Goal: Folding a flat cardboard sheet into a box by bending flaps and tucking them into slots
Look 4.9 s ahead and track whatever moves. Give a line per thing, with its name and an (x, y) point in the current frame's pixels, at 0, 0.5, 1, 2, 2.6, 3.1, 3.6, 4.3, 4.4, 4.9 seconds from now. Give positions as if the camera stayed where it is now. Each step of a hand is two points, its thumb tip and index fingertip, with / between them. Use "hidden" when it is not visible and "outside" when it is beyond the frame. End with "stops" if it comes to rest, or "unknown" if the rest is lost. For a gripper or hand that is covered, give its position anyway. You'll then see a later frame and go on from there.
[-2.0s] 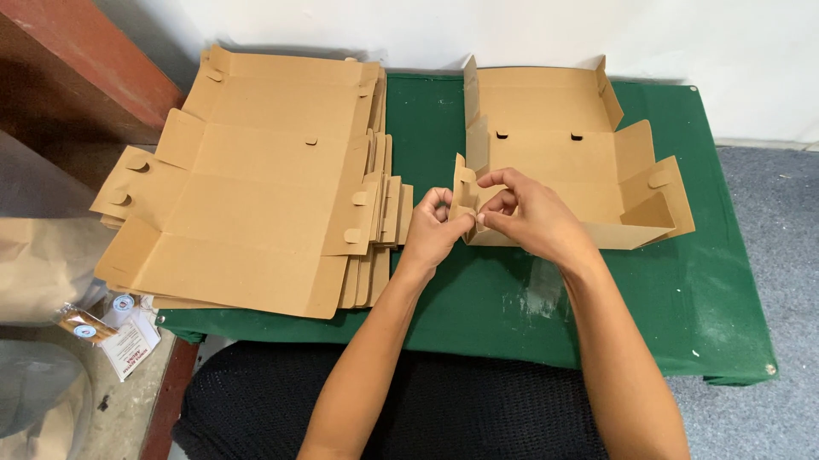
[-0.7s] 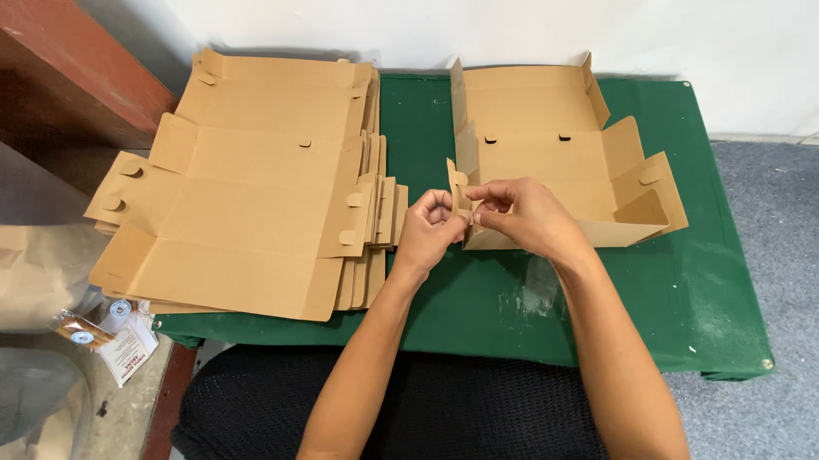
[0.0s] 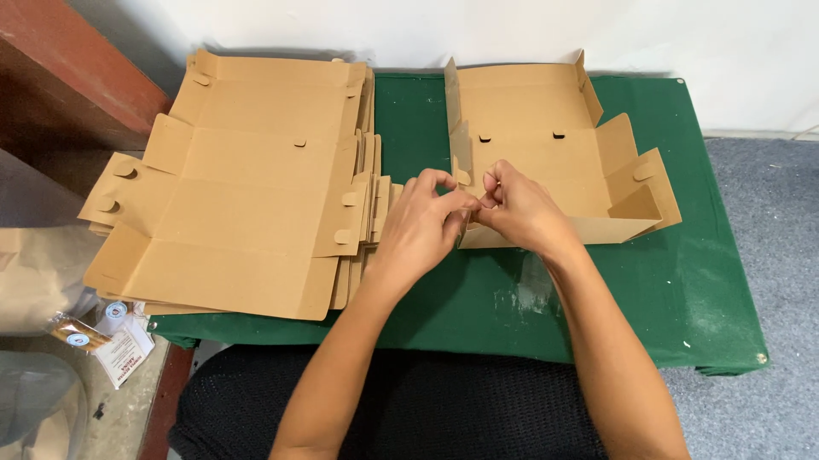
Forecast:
left hand: (459, 216)/(471, 211) (461, 201)/(458, 208) (452, 211)/(453, 215) (540, 205)/(567, 197) (625, 205)/(629, 206) (624, 199)/(625, 204) (629, 199)/(627, 206) (625, 202)/(627, 209) (626, 201)/(626, 206) (626, 210)/(626, 201)
right hand: (478, 214)/(489, 195) (482, 218)/(486, 198) (477, 220)/(477, 206) (653, 180)/(652, 183) (649, 194)/(645, 228) (640, 201)/(633, 214) (627, 204)/(626, 216) (630, 198)/(626, 213) (635, 200)/(630, 214) (636, 199)/(633, 213)

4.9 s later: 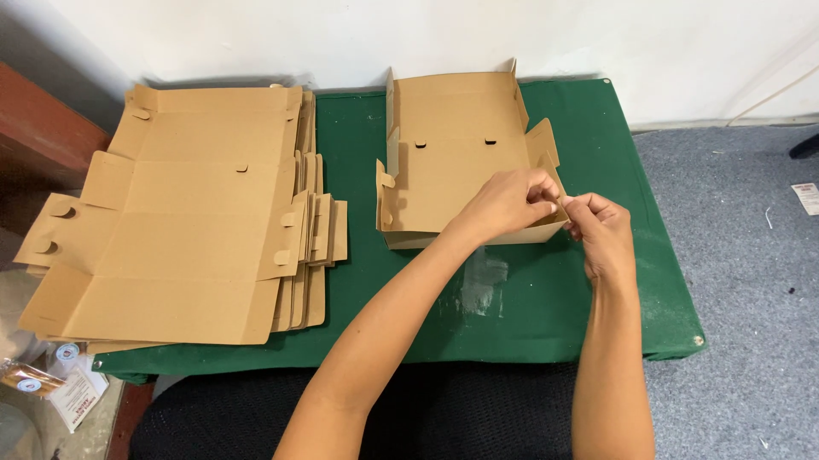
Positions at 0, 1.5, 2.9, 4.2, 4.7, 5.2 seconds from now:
left hand: (551, 210)/(553, 202) (379, 185)/(385, 177) (385, 192)/(377, 166) (391, 195)/(383, 171) stops
right hand: (565, 199)/(564, 212) (392, 148)/(383, 137) (406, 194)/(400, 178) (408, 196)/(393, 187) stops

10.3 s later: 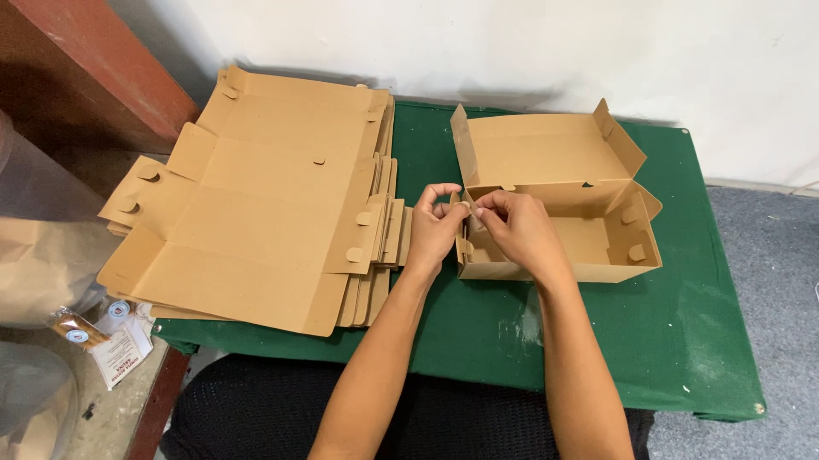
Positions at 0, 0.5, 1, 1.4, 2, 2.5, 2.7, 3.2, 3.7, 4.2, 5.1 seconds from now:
brown cardboard box with hinged lid: (555, 199) (556, 199) (552, 198) (554, 198) (554, 199) (549, 201) (548, 202) (545, 200) (536, 190) (531, 189) (504, 199)
left hand: (469, 210)/(462, 190) (466, 211)/(461, 192) (465, 212)/(462, 191) (454, 194)/(444, 177) (453, 192)/(456, 207) (444, 194)/(444, 207) (443, 205)/(452, 209) (446, 207)/(456, 211) (436, 175)/(452, 174) (608, 196)/(631, 189) (567, 165)/(574, 158)
right hand: (483, 212)/(474, 213) (483, 211)/(473, 212) (482, 212)/(474, 208) (474, 211)/(473, 216) (476, 215)/(471, 215) (479, 218)/(481, 224) (478, 224)/(479, 229) (609, 184)/(609, 181) (612, 217)/(612, 220) (616, 221)/(604, 221) (599, 230)/(588, 230)

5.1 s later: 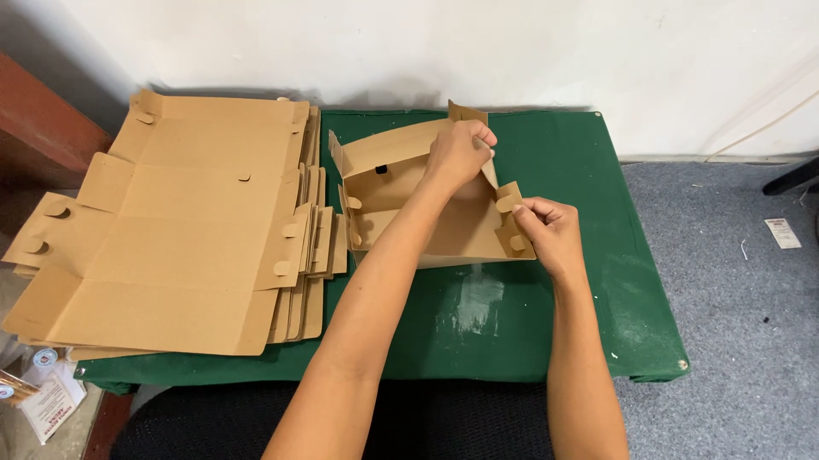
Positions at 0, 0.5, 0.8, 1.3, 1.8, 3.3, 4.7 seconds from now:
left hand: (486, 156)/(492, 149) (488, 190)/(509, 163) (499, 202)/(506, 178) (498, 204)/(504, 185) (500, 206)/(509, 186) (501, 218)/(508, 208) (357, 160)/(342, 136)
right hand: (518, 214)/(508, 215) (526, 205)/(520, 208) (521, 205)/(517, 208) (519, 203)/(515, 203) (513, 201)/(513, 206) (514, 191)/(517, 202) (518, 232)/(529, 205)

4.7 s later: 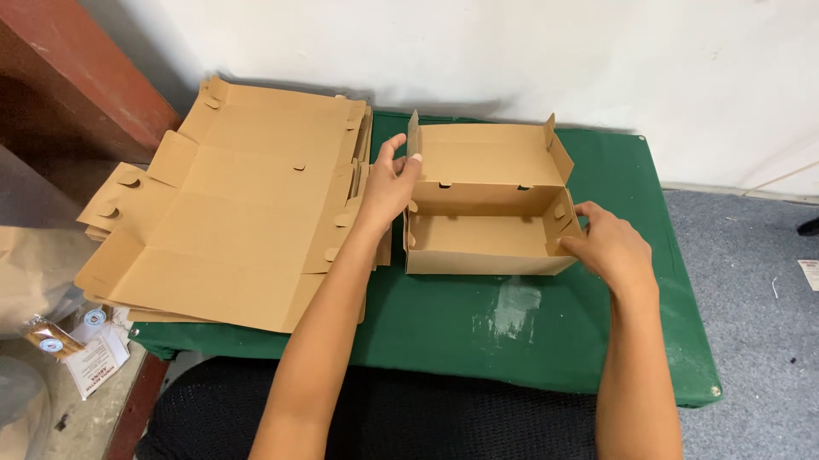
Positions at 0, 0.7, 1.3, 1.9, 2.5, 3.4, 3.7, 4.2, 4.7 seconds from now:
brown cardboard box with hinged lid: (489, 199) (503, 183) (511, 198) (513, 203) (515, 204) (511, 205) (513, 205) (521, 206) (523, 205)
left hand: (418, 159)/(402, 136) (432, 173)/(413, 134) (415, 172)/(415, 160) (418, 181)/(421, 178) (428, 188)/(428, 184) (428, 189)/(423, 191) (432, 190)/(429, 188) (419, 188)/(417, 190) (425, 190)/(421, 191)
right hand: (563, 243)/(574, 219) (448, 149)/(463, 121) (440, 168)/(441, 169) (436, 188)/(440, 197) (442, 187)/(445, 196) (439, 196)/(434, 195) (446, 192)/(442, 201) stops

